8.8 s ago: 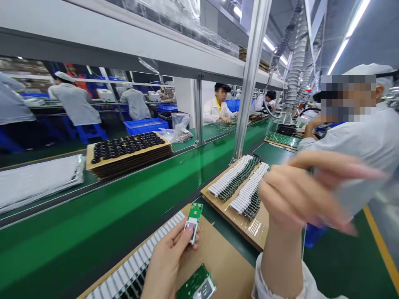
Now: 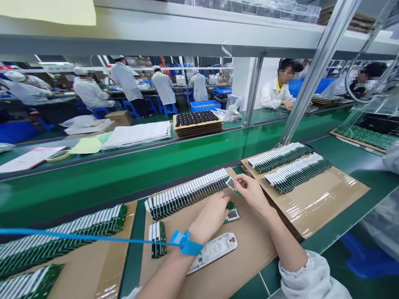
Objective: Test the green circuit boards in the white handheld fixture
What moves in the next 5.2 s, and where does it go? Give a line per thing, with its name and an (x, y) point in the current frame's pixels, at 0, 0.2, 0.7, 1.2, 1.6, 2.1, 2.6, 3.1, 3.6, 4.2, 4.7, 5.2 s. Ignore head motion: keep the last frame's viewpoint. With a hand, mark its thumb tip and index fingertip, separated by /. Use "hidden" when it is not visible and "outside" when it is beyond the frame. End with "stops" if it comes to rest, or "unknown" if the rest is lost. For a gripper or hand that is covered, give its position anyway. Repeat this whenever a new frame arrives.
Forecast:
white handheld test fixture: (213, 252) (213, 252) (217, 252) (201, 235) (203, 236) (203, 234) (201, 234) (202, 235) (200, 230) (189, 224) (199, 228) (201, 232)
green circuit board with display: (233, 185) (235, 190) (240, 196) (212, 197) (194, 220) (196, 220) (193, 219) (193, 218) (199, 213) (198, 235) stops
green circuit board with display: (229, 207) (229, 207) (229, 207) (229, 207) (229, 207) (229, 207) (229, 207) (229, 207) (229, 207) (232, 218) (226, 201) (207, 216)
left hand: (230, 212)/(237, 206) (229, 214)/(232, 204) (219, 262)/(213, 243) (214, 233)/(210, 220) (210, 228)/(209, 211) (205, 224)/(210, 216) (203, 224)/(208, 223) (202, 224)/(208, 219) (207, 225)/(206, 213) (198, 216)/(198, 214) (210, 228)/(205, 212) (212, 230)/(211, 215)
right hand: (235, 182)/(233, 184) (234, 187)/(234, 189) (236, 190)/(236, 191) (220, 190)/(219, 179) (204, 212)/(201, 201) (203, 215)/(198, 202) (199, 222)/(195, 201) (200, 223)/(196, 200) (209, 204)/(208, 199) (234, 219)/(222, 205) (230, 198)/(226, 198) (209, 210)/(208, 202)

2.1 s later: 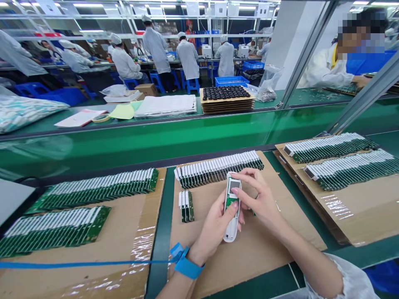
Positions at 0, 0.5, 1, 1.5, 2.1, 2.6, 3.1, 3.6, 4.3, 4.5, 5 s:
white handheld test fixture: (232, 208) (231, 208) (231, 209) (227, 203) (217, 196) (226, 202) (228, 206) (232, 208) stops
green circuit board with display: (233, 194) (231, 192) (231, 191) (240, 187) (240, 210) stops
green circuit board with display: (254, 196) (254, 196) (254, 196) (254, 196) (259, 199) (257, 181) (238, 192) (235, 196) (233, 192) stops
left hand: (239, 199)/(242, 193) (236, 199)/(241, 199) (236, 199)/(240, 196) (240, 201)/(236, 189) (231, 191)/(228, 188) (242, 204)/(234, 188) (244, 207)/(240, 192) (244, 204)/(244, 197) (237, 199)/(241, 198) stops
right hand: (236, 190)/(231, 176) (232, 197)/(229, 174) (233, 197)/(230, 174) (245, 181)/(243, 175) (266, 201)/(253, 185) (267, 179)/(258, 178) (244, 187)/(241, 178) (241, 189)/(239, 179) (236, 197)/(233, 175) (235, 196)/(232, 174) (237, 193)/(234, 178)

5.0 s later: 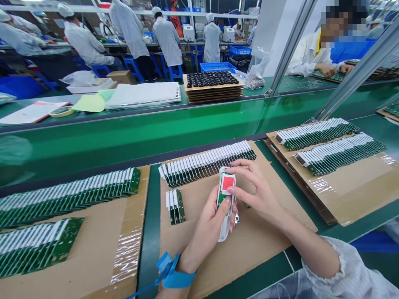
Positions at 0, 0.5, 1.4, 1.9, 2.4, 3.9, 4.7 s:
white handheld test fixture: (225, 205) (201, 192) (215, 198) (220, 204) (223, 206) (221, 205) (212, 201)
green circuit board with display: (226, 190) (233, 205) (228, 223) stops
green circuit board with display: (261, 200) (261, 200) (259, 182) (223, 195) (224, 191) (222, 189) (262, 207)
left hand: (232, 196)/(235, 193) (212, 184)/(212, 182) (234, 202)/(226, 194) (235, 201)/(233, 187) (230, 196)/(235, 190) (226, 195)/(230, 197) (223, 192)/(222, 192)
right hand: (230, 189)/(225, 174) (231, 188)/(231, 189) (264, 194)/(262, 178) (228, 179)/(226, 173) (225, 182)/(220, 172) (222, 193)/(216, 170) (271, 183)/(260, 187)

